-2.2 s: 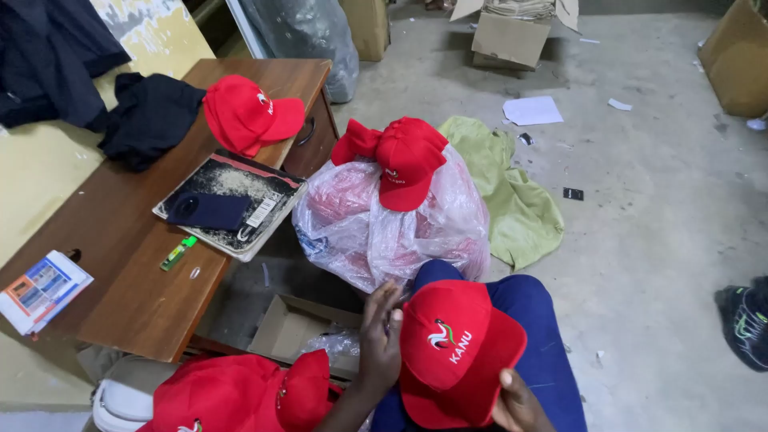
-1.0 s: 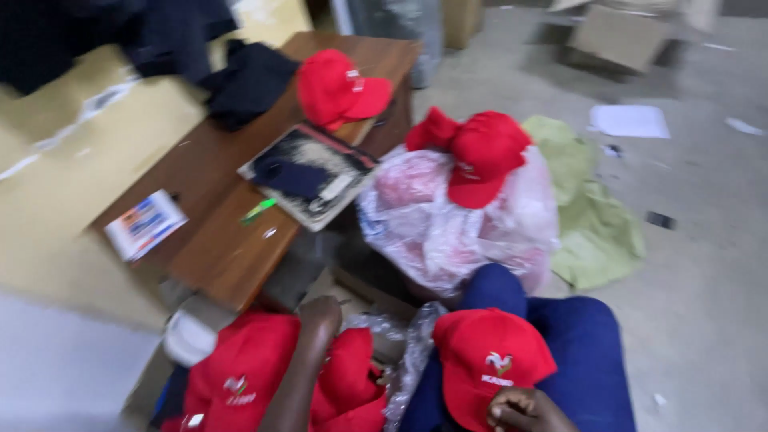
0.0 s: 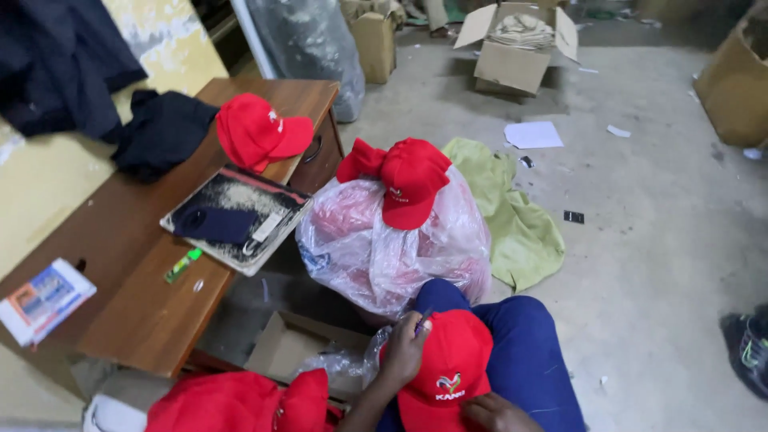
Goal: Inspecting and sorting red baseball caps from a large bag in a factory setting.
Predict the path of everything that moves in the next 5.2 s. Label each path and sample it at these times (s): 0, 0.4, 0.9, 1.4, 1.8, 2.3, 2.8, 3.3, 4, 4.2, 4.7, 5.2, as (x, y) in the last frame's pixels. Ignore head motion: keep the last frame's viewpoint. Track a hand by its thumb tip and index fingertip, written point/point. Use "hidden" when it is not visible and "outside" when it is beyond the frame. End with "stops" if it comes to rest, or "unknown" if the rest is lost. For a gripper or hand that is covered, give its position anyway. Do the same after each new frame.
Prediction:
red KANU baseball cap: (446, 366) (460, 353) (466, 345) stops
small purple thread snips: (422, 324) (390, 318) (404, 336) (437, 355) (438, 354) (440, 353) (441, 354) (439, 353) (438, 352) (439, 354) (441, 355) (441, 362)
left hand: (425, 322)/(422, 326) (400, 312)/(407, 314) (415, 329)/(422, 327) (443, 367)/(436, 327) (442, 367)/(438, 332) (442, 367)/(441, 331) (442, 366)/(442, 332) (441, 365)/(440, 330) (439, 360)/(441, 334) (439, 362)/(442, 334) (442, 363)/(443, 335) (450, 372)/(445, 337)
right hand: (467, 424)/(458, 406) (508, 361)/(495, 365) (505, 392)/(478, 346) (511, 386)/(474, 353) (506, 391)/(473, 351) (506, 392)/(477, 350) (507, 389)/(476, 349) (509, 387)/(475, 348) (504, 390)/(478, 349) (505, 389)/(477, 349) (504, 392)/(475, 350) (500, 374)/(471, 346)

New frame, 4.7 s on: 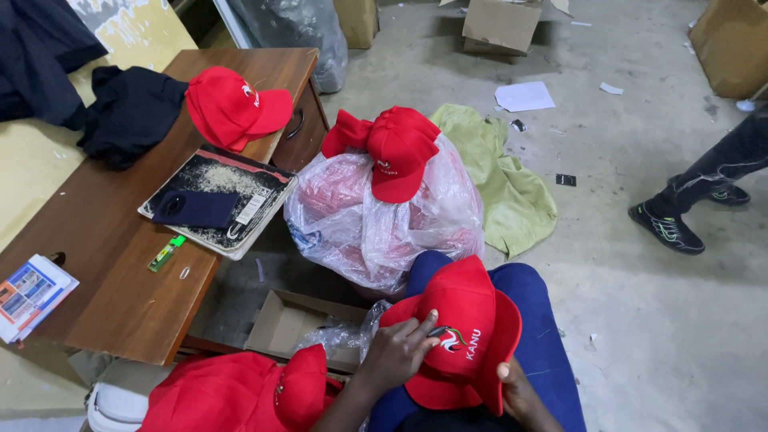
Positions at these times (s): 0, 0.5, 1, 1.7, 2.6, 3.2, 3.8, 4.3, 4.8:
red KANU baseball cap: (462, 324) (458, 324) (455, 327) (452, 331) stops
small purple thread snips: (434, 332) (434, 339) (443, 341) (444, 345) (446, 349) (444, 348) (453, 366) (453, 365) (455, 355)
left hand: (435, 340)/(436, 312) (443, 349)/(437, 314) (442, 353)/(445, 333) (442, 355)/(445, 339) (442, 356)/(448, 343) (446, 356)/(447, 339) (456, 370)/(458, 354) stops
right hand: (498, 367)/(468, 325) (494, 350)/(464, 321) (494, 335)/(463, 324) (488, 336)/(457, 327) (487, 338)/(457, 327) (489, 332)/(454, 323) stops

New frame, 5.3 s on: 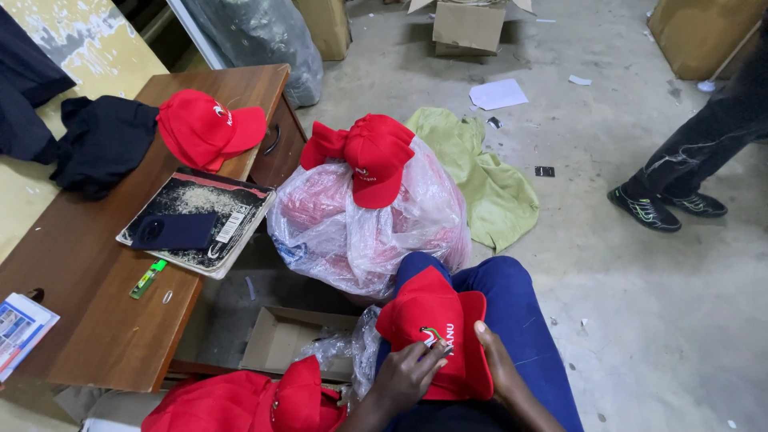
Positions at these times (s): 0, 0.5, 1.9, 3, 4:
left hand: (442, 362)/(446, 345) (439, 356)/(439, 336) (439, 352)/(439, 333) (436, 348)/(437, 329) (438, 347)/(436, 326)
right hand: (475, 321)/(443, 321) (472, 343)/(451, 321) (470, 350)/(447, 326) (472, 347)/(450, 325) (469, 360)/(443, 326)

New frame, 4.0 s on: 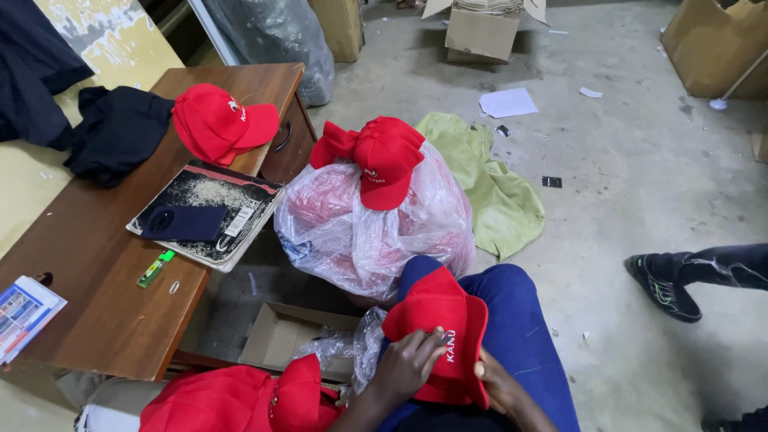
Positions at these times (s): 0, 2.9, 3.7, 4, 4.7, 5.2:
red KANU baseball cap: (439, 330) (467, 318) (445, 319) stops
left hand: (443, 348)/(443, 327) (442, 345)/(433, 307) (446, 353)/(451, 331) stops
right hand: (475, 362)/(448, 328) outside/(466, 382) (485, 360)/(462, 319) (485, 358)/(459, 327) stops

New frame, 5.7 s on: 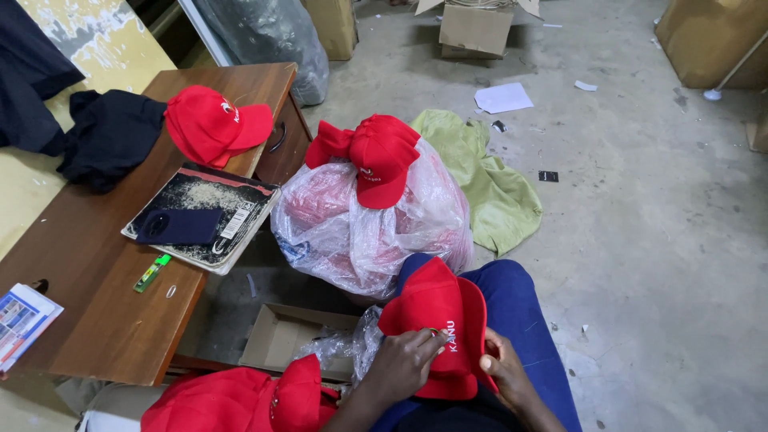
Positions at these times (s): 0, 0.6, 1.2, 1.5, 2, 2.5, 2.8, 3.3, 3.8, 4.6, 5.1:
red KANU baseball cap: (438, 320) (443, 320) (445, 324) (453, 326) (409, 333) outside outside outside outside hidden hidden
red KANU baseball cap: (446, 388) (446, 388) (446, 388) (446, 388) (433, 357) (424, 335) (424, 340) (426, 335) (427, 345) (419, 366) (464, 356)
small purple thread snips: (439, 340) (441, 341) (437, 337) (415, 343) (354, 299) (303, 350) outside (356, 359) (417, 275) (359, 339) (420, 331)
left hand: (436, 346)/(446, 336) (441, 352)/(447, 334) (434, 349)/(448, 335) (438, 349)/(434, 317) (366, 298)/(371, 277) (299, 358)/(306, 363) outside (323, 394)/(327, 403) (424, 278)/(426, 286) (367, 327)/(379, 323) (420, 324)/(429, 314)
right hand: (481, 358)/(456, 329) (483, 359)/(457, 326) (483, 358)/(457, 327) (492, 351)/(465, 319) (468, 389)/(456, 337) (455, 367)/(445, 346) (452, 368)/(443, 355) (454, 398)/(438, 361) (477, 371)/(457, 358) (462, 354)/(431, 351) (478, 340)/(463, 328)

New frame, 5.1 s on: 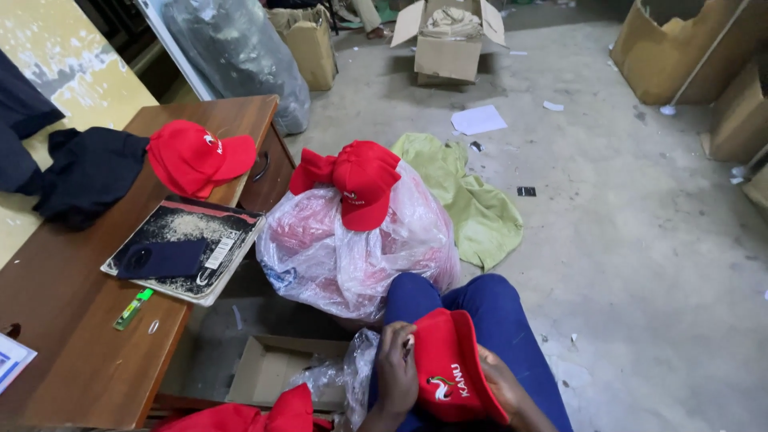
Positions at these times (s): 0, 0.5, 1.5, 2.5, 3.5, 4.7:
red KANU baseball cap: (450, 366) (443, 358) (467, 355) (445, 340) (440, 355) (441, 351)
small purple thread snips: (407, 346) hidden hidden hidden (378, 337) (414, 362)
left hand: (407, 339)/(415, 328) (432, 365)/(432, 329) (436, 381)/(443, 348) (409, 354)/(411, 328) (390, 337)/(381, 316) (416, 367)/(418, 343)
right hand: (464, 351)/(450, 341) (448, 334)/(457, 330) (448, 313)/(447, 320) (479, 306)/(482, 303) (471, 342)/(441, 338) (477, 341)/(444, 333)

